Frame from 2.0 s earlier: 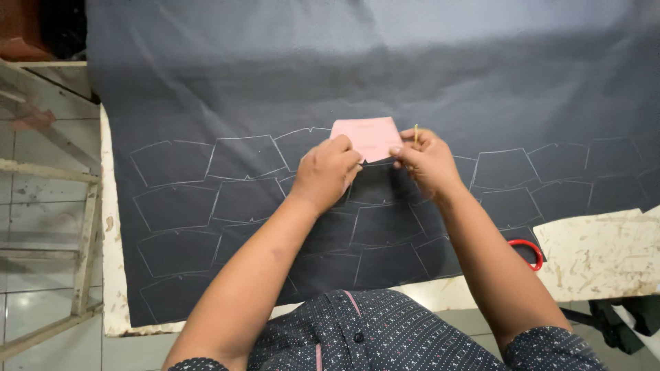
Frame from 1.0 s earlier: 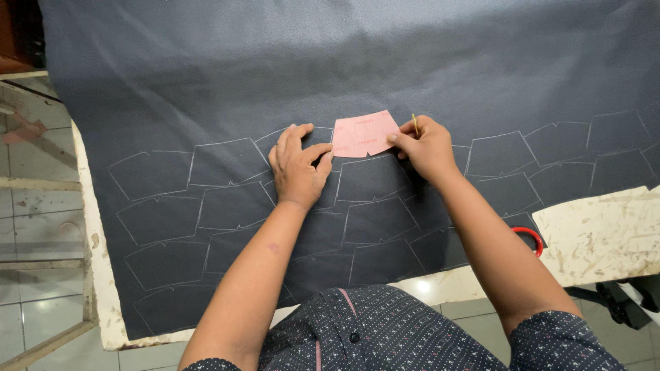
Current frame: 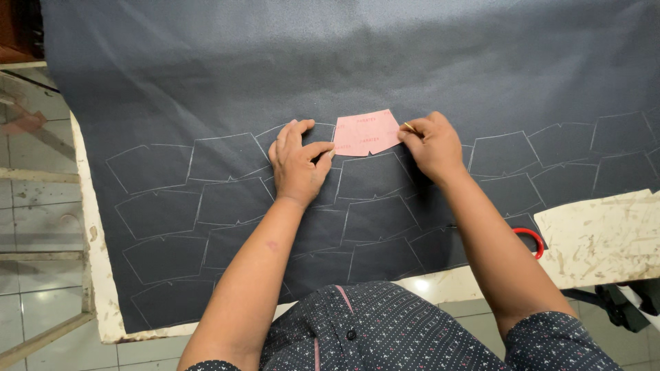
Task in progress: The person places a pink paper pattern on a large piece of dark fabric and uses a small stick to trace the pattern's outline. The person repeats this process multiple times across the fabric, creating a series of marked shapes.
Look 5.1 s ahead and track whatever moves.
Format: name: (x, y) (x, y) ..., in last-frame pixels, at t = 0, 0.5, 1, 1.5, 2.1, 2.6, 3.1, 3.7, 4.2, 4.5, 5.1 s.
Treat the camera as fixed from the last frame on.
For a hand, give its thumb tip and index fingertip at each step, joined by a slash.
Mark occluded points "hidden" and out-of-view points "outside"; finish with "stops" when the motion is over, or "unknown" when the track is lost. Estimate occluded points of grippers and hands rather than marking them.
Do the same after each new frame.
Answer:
small yellow marking stick: (409, 128) (418, 134) (417, 134) (414, 135) (414, 134) hidden hidden (357, 106) (403, 102) (417, 127) (397, 149)
left hand: (332, 154)/(331, 149) (332, 155)/(332, 150) (333, 154)/(332, 149) (332, 154)/(331, 149) (336, 159)/(345, 149) (387, 190)/(377, 148) (386, 191)/(373, 150) (384, 192)/(377, 147) (381, 181)/(377, 148) (379, 150)/(376, 144) (372, 111)/(372, 137)
right hand: (402, 135)/(404, 130) (405, 141)/(404, 132) (406, 141)/(404, 132) (404, 141)/(402, 133) (405, 142)/(403, 133) (352, 119)/(354, 117) (327, 128)/(330, 126) (347, 110)/(352, 107) (392, 101)/(393, 100) (408, 126)/(410, 124) (388, 150)/(390, 147)

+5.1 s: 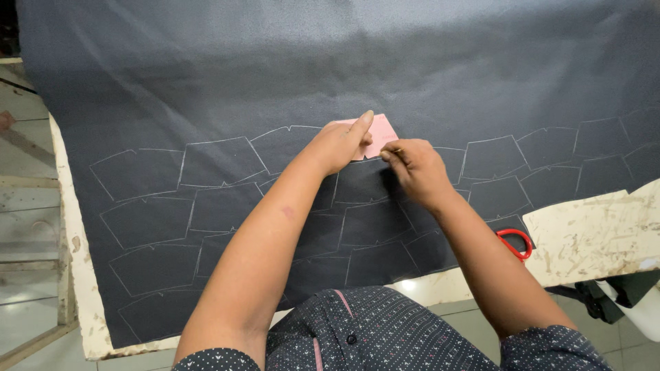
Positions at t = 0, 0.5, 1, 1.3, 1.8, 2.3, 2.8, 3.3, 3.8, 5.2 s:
pink paper pattern: (375, 135) (375, 135) (375, 135) (375, 135) (375, 135) (375, 135) (372, 134) (458, 112) (446, 121) (461, 125)
small yellow marking stick: (393, 154) (380, 152) (371, 157) (356, 157) (470, 199) (483, 226) (417, 128) (504, 102) (477, 110) (470, 110)
red-handled scissors: (509, 241) (509, 241) (509, 241) (509, 241) (509, 241) (481, 231) (496, 239) stops
left hand: (368, 116)/(367, 141) (369, 116)/(369, 141) (369, 111)/(371, 140) (364, 111)/(370, 138) (372, 178)/(370, 147) (380, 182)/(373, 147) (377, 179)/(367, 143) (360, 169)/(341, 134) (398, 133)/(391, 108) (399, 134)/(392, 120)
right hand: (384, 155)/(386, 151) (373, 156)/(375, 153) (362, 162)/(361, 156) (348, 161)/(344, 156) (454, 210)/(466, 198) (480, 243)/(484, 226) (392, 136)/(393, 125) (489, 107)/(479, 96) (457, 119)/(461, 97) (451, 121)/(462, 109)

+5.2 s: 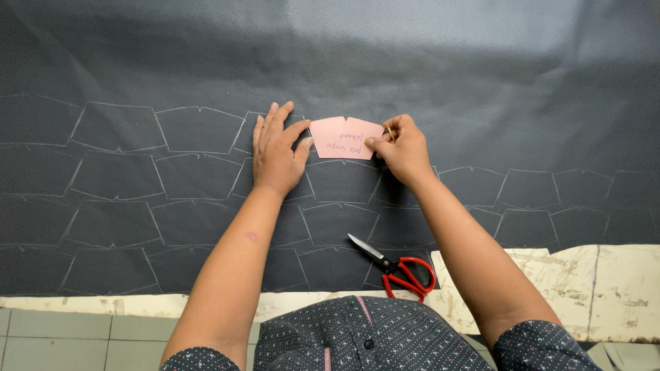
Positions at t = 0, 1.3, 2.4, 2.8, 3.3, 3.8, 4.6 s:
pink paper pattern: (345, 138) (347, 139) (307, 136) stops
small yellow marking stick: (390, 132) (385, 127) (318, 114) (326, 111) (365, 114) (370, 113) (391, 150)
left hand: (310, 140)/(307, 124) (338, 154)/(344, 149) (378, 185)/(368, 148) (380, 188)/(367, 150) (380, 187)/(369, 152) (380, 186)/(367, 146) (372, 128)/(366, 143)
right hand: (369, 139)/(384, 130) (368, 141)/(390, 129) (305, 120)/(306, 118) (313, 112)/(318, 111) (354, 117)/(354, 116) (360, 114)/(362, 112) (384, 150)/(386, 148)

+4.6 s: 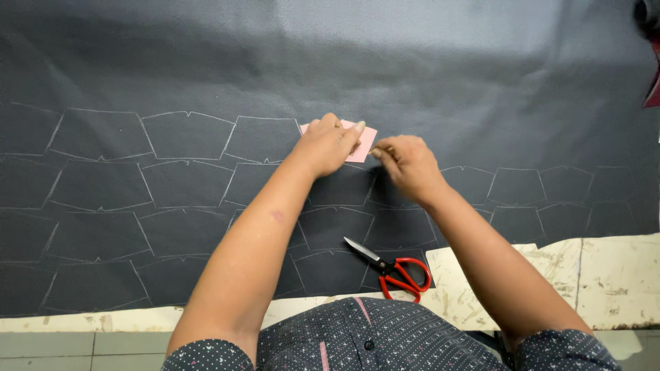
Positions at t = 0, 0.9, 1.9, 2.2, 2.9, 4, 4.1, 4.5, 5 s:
pink paper pattern: (354, 141) (354, 141) (410, 148) (409, 147) (408, 144) (410, 145) (411, 145) stops
small yellow marking stick: (382, 150) (339, 161) (461, 144) (453, 143) (446, 145) (443, 148) (442, 148) (446, 149) (444, 154)
left hand: (362, 130)/(355, 144) (350, 115)/(351, 139) (371, 165)/(370, 146) (373, 160)/(372, 152) (371, 157)/(369, 151) stops
right hand: (375, 151)/(377, 149) (332, 165)/(326, 159) (435, 152)/(440, 147) (429, 153)/(434, 148) (426, 150)/(431, 146) (425, 152)/(432, 149) (425, 152)/(432, 149) (435, 155)/(434, 144) (434, 158)/(433, 150)

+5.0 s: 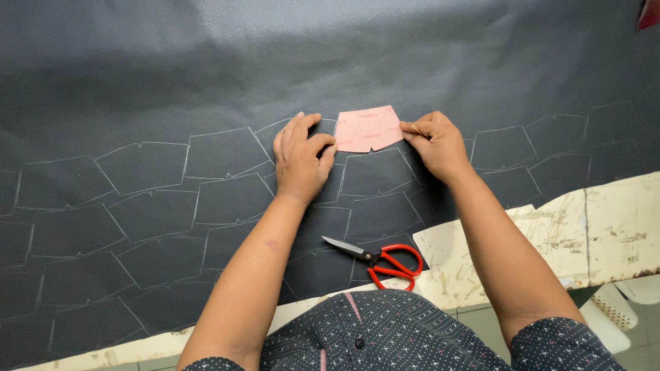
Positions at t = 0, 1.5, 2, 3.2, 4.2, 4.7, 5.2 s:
pink paper pattern: (367, 129) (382, 126) (382, 126) (382, 126) (382, 126) (382, 126) (369, 130)
small yellow marking stick: (415, 128) (350, 98) (387, 95) (413, 137) (391, 148) (361, 151) (436, 143)
left hand: (332, 148)/(333, 143) (380, 177)/(376, 148) (377, 176)/(378, 145) (373, 108)/(370, 115) (371, 100)/(374, 117) (362, 96)/(373, 113) (324, 135)/(324, 134)
right hand: (406, 134)/(403, 125) (336, 102)/(341, 102) (375, 97)/(378, 95) (402, 138)/(403, 138) (381, 150)/(382, 149) (348, 153)/(345, 151) (381, 145)/(392, 102)

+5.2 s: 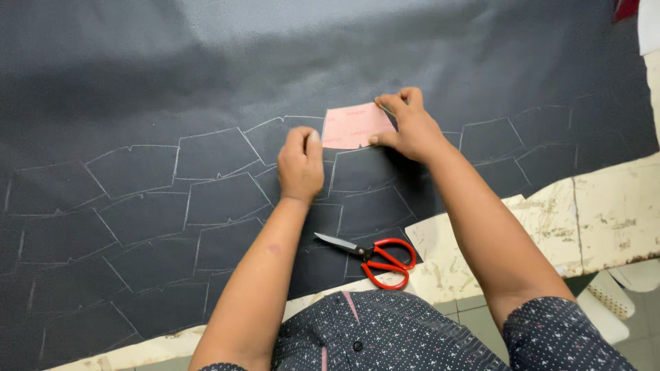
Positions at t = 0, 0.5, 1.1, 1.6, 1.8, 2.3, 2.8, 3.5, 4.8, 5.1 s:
pink paper pattern: (357, 127) (454, 133) (453, 133) (466, 95) (457, 94) (418, 105) (419, 109) (417, 111) (413, 111) (421, 109)
small yellow marking stick: (423, 137) (493, 127) (493, 132) (478, 117) (472, 110) (457, 95) (458, 87) (456, 88) (452, 89) (435, 81)
left hand: (312, 133)/(313, 132) (335, 137)/(325, 132) (337, 141)/(326, 134) (328, 139)/(321, 134) (324, 136)/(318, 132) (385, 118)/(376, 99) (386, 118)/(383, 103) (392, 118)/(382, 109) (413, 126)/(411, 122) (456, 148)/(436, 112)
right hand: (370, 141)/(379, 99) (470, 134)/(482, 122) (475, 139)/(481, 130) (500, 97)/(495, 100) (485, 98)/(481, 94) (443, 112)/(447, 81) (444, 100)/(443, 92) (444, 100)/(442, 90) (441, 101)/(444, 92) (433, 85)/(430, 83)

